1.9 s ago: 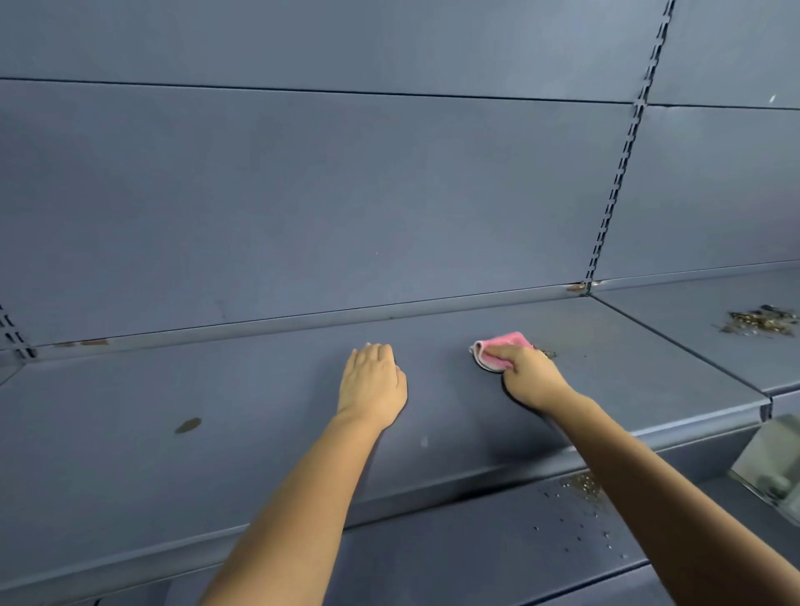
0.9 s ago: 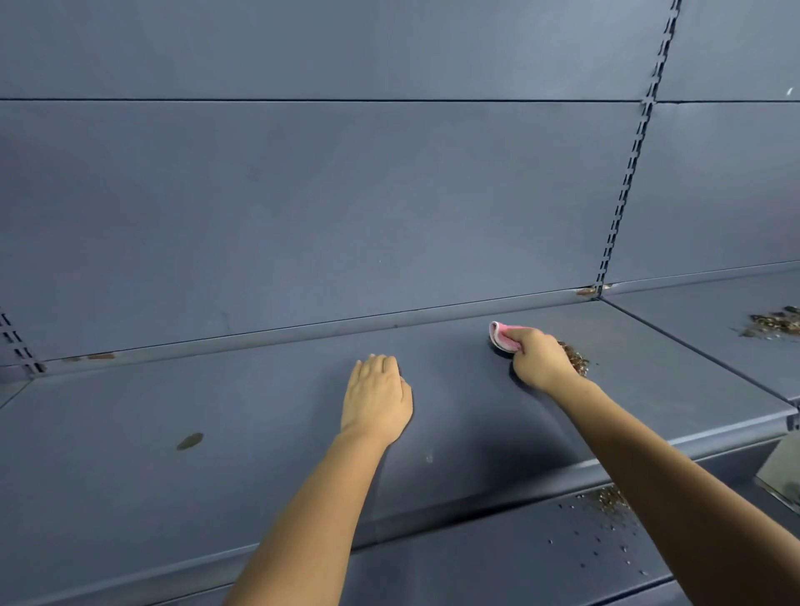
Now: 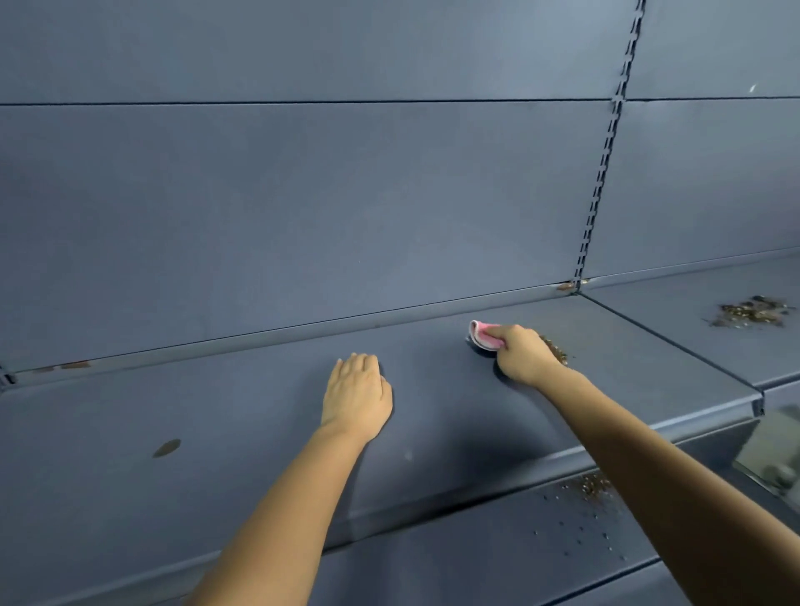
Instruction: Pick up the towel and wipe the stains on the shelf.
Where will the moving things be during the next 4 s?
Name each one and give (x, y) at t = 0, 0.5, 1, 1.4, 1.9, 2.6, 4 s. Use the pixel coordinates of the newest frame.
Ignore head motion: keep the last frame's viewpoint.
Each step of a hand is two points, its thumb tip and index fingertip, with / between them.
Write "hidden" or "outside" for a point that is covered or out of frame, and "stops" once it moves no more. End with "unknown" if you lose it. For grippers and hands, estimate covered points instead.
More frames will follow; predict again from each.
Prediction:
pink towel: (488, 335) (496, 361) (463, 359) (518, 332) (474, 356) (483, 368) (569, 348)
pile of brown crumbs: (556, 352) (560, 351) (560, 351) (574, 350) (575, 347) (575, 347) (557, 333)
left hand: (374, 370)/(373, 362) (418, 365)/(415, 366) (420, 363)/(419, 361) (419, 361)/(416, 350) (422, 365)/(421, 360) (421, 366)/(420, 363) (461, 351)/(455, 340)
right hand: (505, 345)/(475, 335) (510, 382)/(482, 365) (464, 380)/(438, 361) (519, 347)/(498, 331) (482, 390)/(466, 380) (494, 381)/(463, 374) (592, 369)/(564, 356)

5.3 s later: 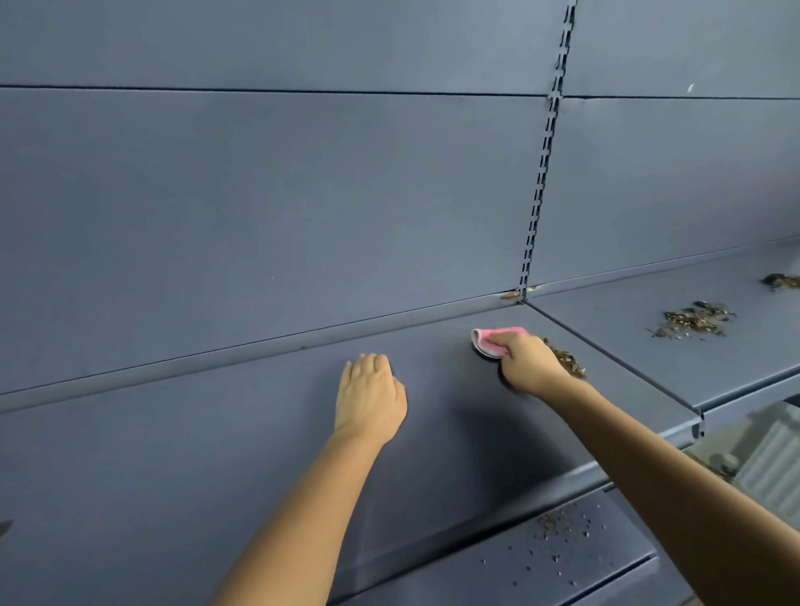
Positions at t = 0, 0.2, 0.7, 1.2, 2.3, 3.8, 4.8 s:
pink towel: (496, 341) (432, 364) (442, 340) (468, 335) (454, 337) (448, 379) (503, 382)
left hand: (385, 372)/(383, 362) (386, 369)/(383, 366) (383, 371)/(378, 353) (381, 374)/(373, 355) (399, 369)/(366, 344) (413, 356)/(387, 339) (427, 361)/(402, 346)
right hand: (502, 352)/(470, 363) (431, 386)/(413, 396) (454, 349)/(432, 336) (466, 350)/(447, 337) (457, 348)/(440, 337) (472, 394)/(445, 404) (517, 399)/(477, 379)

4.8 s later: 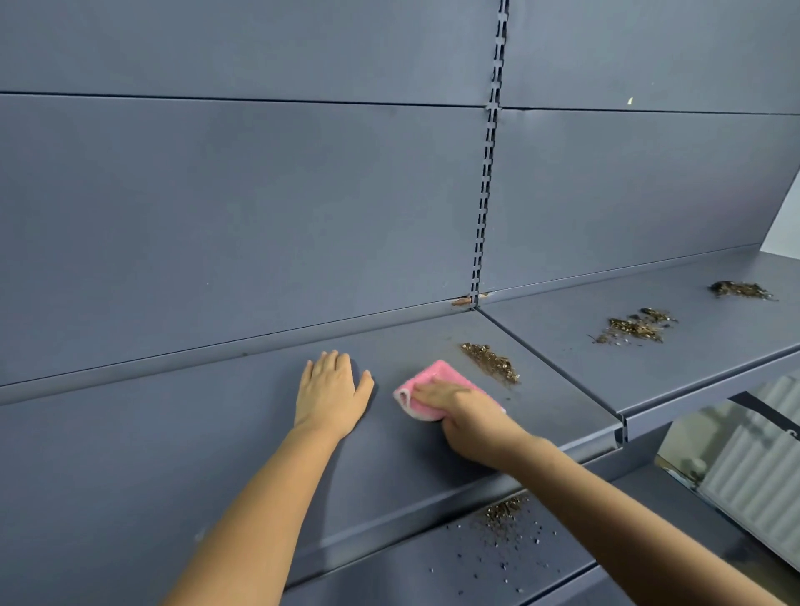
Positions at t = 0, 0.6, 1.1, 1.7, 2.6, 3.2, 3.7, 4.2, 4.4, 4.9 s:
pink towel: (434, 389) (397, 356) (418, 341) (456, 355) (444, 338) (482, 350) (443, 371) (526, 344) (557, 336) (488, 343)
pile of brown crumbs: (491, 362) (491, 362) (491, 362) (502, 365) (495, 365) (517, 369) (516, 366) (577, 353) (584, 350) (603, 343)
left hand: (362, 368)/(342, 353) (353, 365)/(344, 351) (357, 366)/(344, 349) (353, 365)/(344, 349) (349, 365)/(341, 343) (351, 366)/(344, 349) (379, 359)/(371, 340) (433, 347)/(424, 331) (445, 347)/(435, 332) (454, 340)/(442, 332)
right hand: (445, 406)/(410, 386) (396, 375)/(375, 365) (419, 356)/(404, 341) (453, 375)/(433, 350) (433, 358)/(423, 329) (466, 366)/(468, 335) (450, 391)/(418, 360) (525, 361)/(501, 343) (560, 352)/(540, 340) (514, 355)/(483, 364)

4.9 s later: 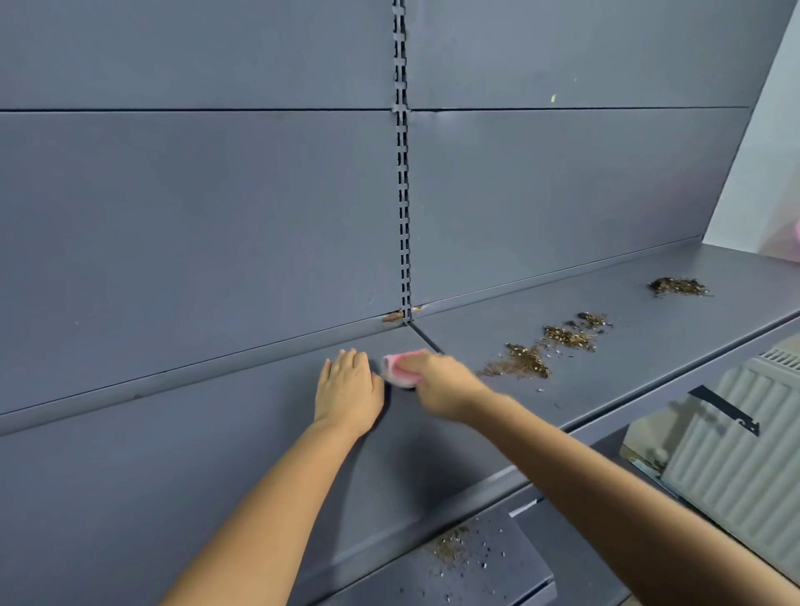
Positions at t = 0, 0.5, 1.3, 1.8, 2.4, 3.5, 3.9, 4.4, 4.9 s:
pink towel: (405, 367) (489, 354) (504, 359) (502, 390) (544, 349) (458, 355) (521, 330) (454, 333) (443, 337)
pile of brown crumbs: (522, 362) (536, 360) (555, 357) (553, 356) (566, 334) (573, 337) (575, 338) (568, 338) (568, 338)
left hand: (370, 366)/(362, 356) (396, 362)/(391, 347) (415, 366)/(408, 344) (417, 368)/(409, 345) (417, 368)/(410, 344) (432, 359)/(425, 349) (431, 360)/(422, 341) (435, 352)/(420, 344) (426, 363)/(418, 342)
right hand: (433, 379)/(400, 391) (490, 370)/(464, 355) (514, 371)/(502, 373) (534, 412)/(491, 404) (565, 363)/(529, 355) (471, 371)/(447, 375) (521, 342)/(502, 329) (454, 347)/(434, 332) (456, 355)/(435, 357)

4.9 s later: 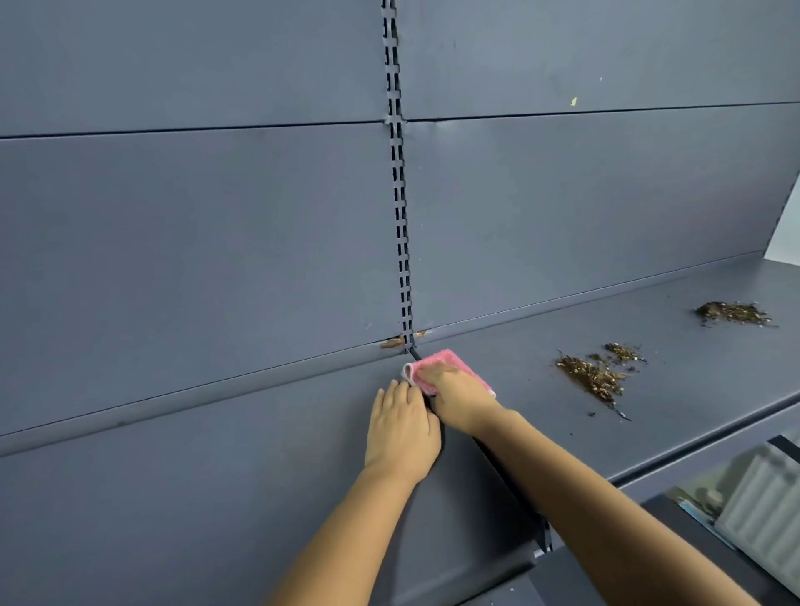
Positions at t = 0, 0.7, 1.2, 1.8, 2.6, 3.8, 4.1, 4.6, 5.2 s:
pink towel: (440, 372) (465, 378) (505, 419) (533, 413) (562, 398) (541, 390) (564, 366) (530, 370) (536, 340)
left hand: (419, 402)/(414, 375) (419, 398)/(413, 373) (421, 400)/(416, 376) (468, 381)/(460, 374) (508, 382)/(493, 363) (502, 380)/(471, 350) (500, 380)/(481, 351) stops
right hand: (455, 393)/(429, 395) (492, 392)/(458, 405) (521, 435)/(496, 434) (551, 445)/(507, 450) (568, 417)/(528, 398) (551, 410)/(530, 421) (570, 384)/(547, 376) (532, 396)/(526, 405) (540, 346)/(535, 341)

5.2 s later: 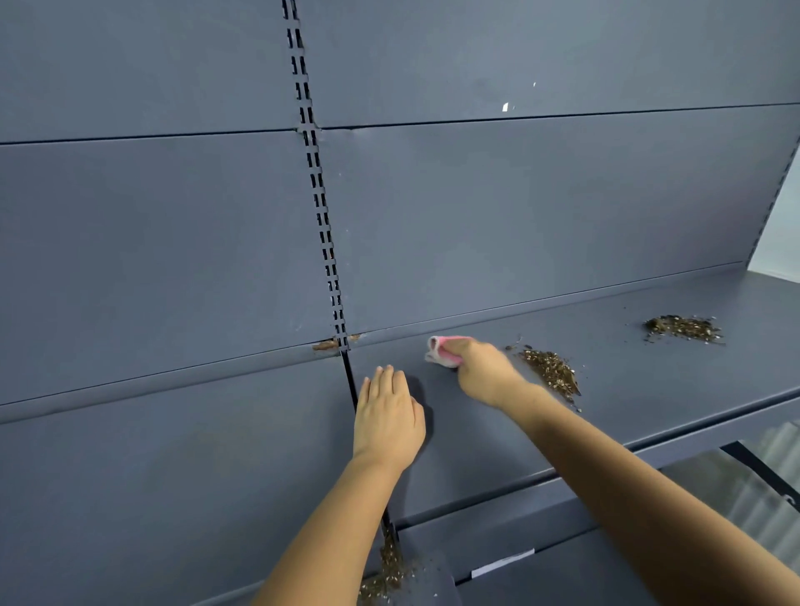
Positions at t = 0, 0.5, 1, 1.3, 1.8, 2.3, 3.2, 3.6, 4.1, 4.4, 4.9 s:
pink towel: (448, 350) (476, 362) (452, 386) (506, 374) (490, 409) (537, 382) (502, 370) (537, 378) (539, 368) (483, 379) (459, 361)
pile of brown crumbs: (552, 371) (552, 371) (552, 371) (552, 370) (553, 373) (564, 365) (581, 366) (581, 366) (590, 368) (574, 363) (574, 363)
right hand: (457, 356)/(439, 352) (476, 379)/(461, 373) (456, 410)/(423, 385) (520, 397)/(479, 375) (473, 444)/(475, 421) (563, 392)/(515, 375) (525, 386)/(483, 368) (534, 390)/(505, 380) (552, 396)/(523, 394) (499, 403)/(469, 411) (488, 377)/(440, 359)

